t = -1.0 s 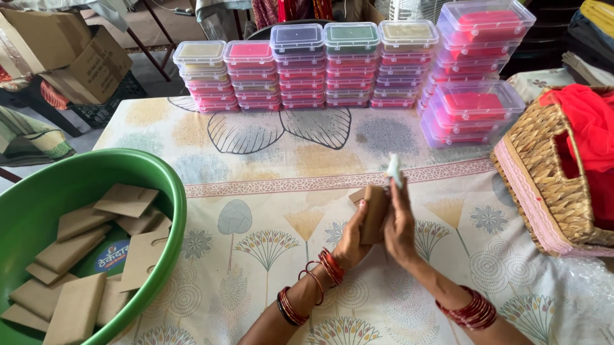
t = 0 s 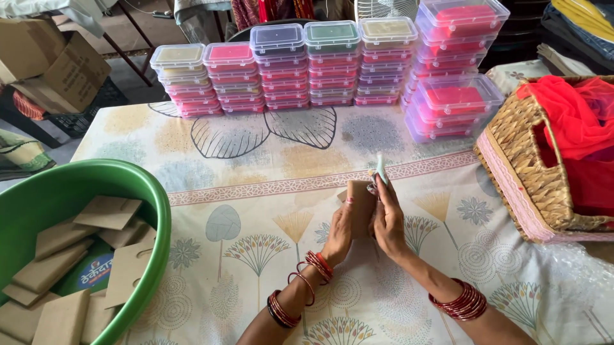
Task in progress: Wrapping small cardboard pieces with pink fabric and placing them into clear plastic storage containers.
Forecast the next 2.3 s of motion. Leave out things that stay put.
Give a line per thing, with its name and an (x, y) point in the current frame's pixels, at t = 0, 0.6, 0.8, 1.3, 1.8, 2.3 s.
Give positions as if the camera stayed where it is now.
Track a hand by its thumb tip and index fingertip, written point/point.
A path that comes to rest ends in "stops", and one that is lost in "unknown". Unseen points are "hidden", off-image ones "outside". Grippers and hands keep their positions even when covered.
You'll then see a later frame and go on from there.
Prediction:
small brown cardboard piece: (361, 208) (358, 208) (338, 195) (336, 195) (333, 195) (330, 195)
pale mint-green hand tool: (380, 172) (377, 171) (355, 187) (354, 185) stops
left hand: (347, 201)/(362, 202) (353, 199)/(356, 193) (337, 188)/(344, 185) (335, 189)/(341, 186) (332, 189)/(338, 185) (330, 190)/(335, 186)
right hand: (378, 202)/(377, 178) (380, 204)/(379, 181) (364, 217)/(358, 196) (363, 218)/(359, 194) (364, 215)/(359, 192) (360, 217)/(354, 195)

